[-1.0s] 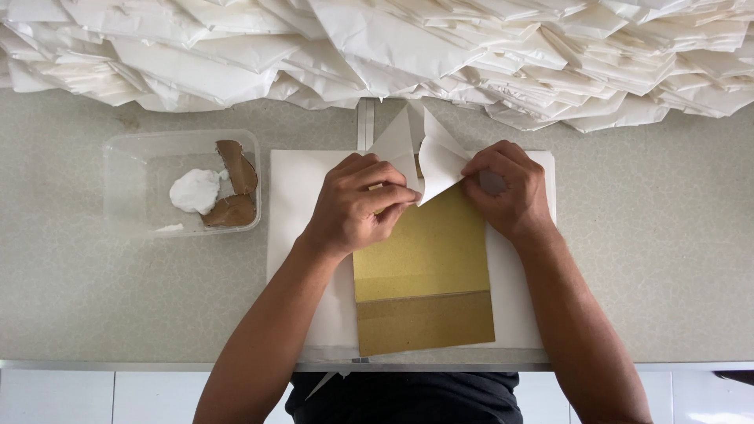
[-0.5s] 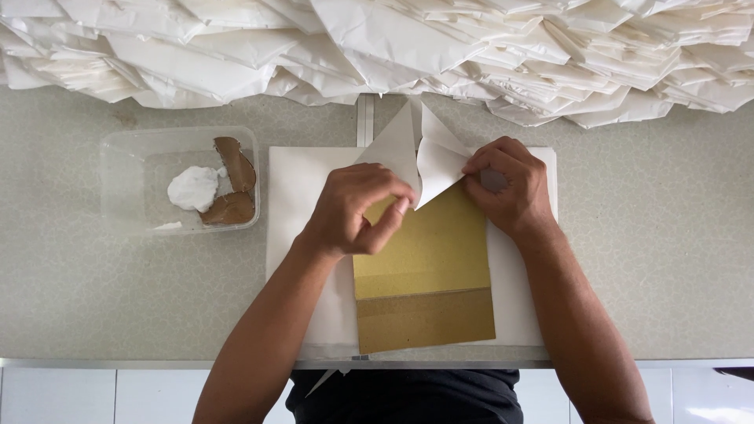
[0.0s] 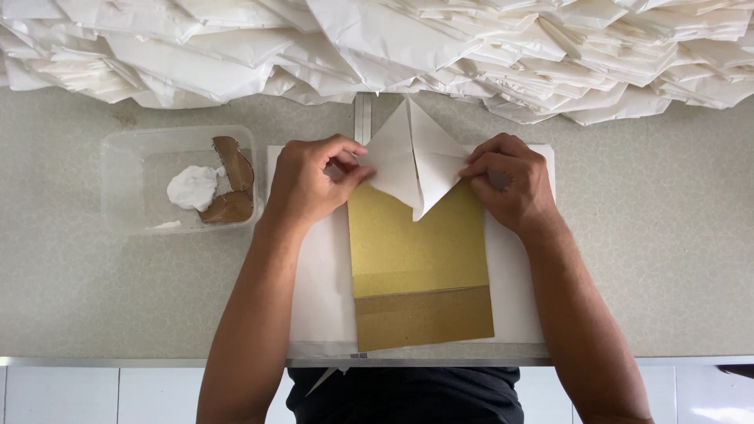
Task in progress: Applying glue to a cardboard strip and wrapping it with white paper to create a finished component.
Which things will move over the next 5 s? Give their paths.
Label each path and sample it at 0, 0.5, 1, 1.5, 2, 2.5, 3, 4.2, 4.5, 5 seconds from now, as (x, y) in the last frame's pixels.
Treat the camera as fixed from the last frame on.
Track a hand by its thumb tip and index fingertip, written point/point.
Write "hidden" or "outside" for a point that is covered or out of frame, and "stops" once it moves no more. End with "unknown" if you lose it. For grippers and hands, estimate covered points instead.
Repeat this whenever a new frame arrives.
left hand: (364, 171)/(364, 157) (387, 185)/(386, 185) (399, 207)/(399, 200) (407, 196)/(401, 209) (372, 186)/(376, 190) (364, 193)/(374, 195) (401, 203)/(400, 189) (420, 198)/(420, 203) (421, 205)/(420, 214) (420, 214)/(417, 223)
right hand: (473, 173)/(466, 177) (480, 171)/(469, 172) (416, 234)/(419, 208) (420, 216)/(422, 205) (415, 206)/(411, 208) (405, 224)/(409, 212) (478, 178)/(466, 169) (427, 202)/(437, 181) (428, 212)/(449, 170) (471, 177)/(479, 174)

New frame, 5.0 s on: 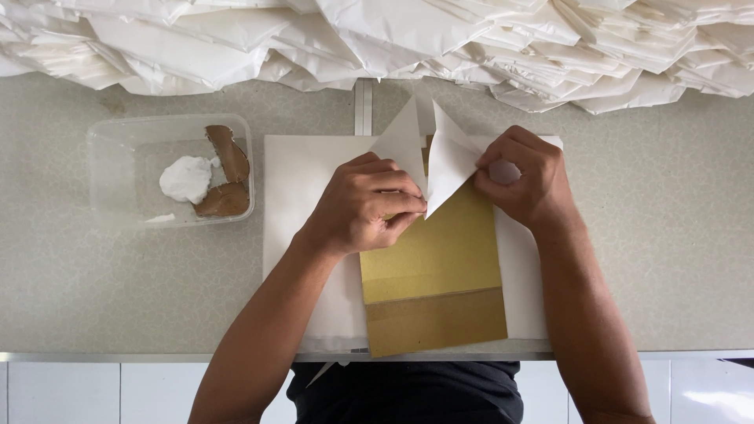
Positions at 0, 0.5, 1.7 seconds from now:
left hand: (423, 207)/(420, 216) (385, 187)/(387, 175) (404, 203)/(409, 202)

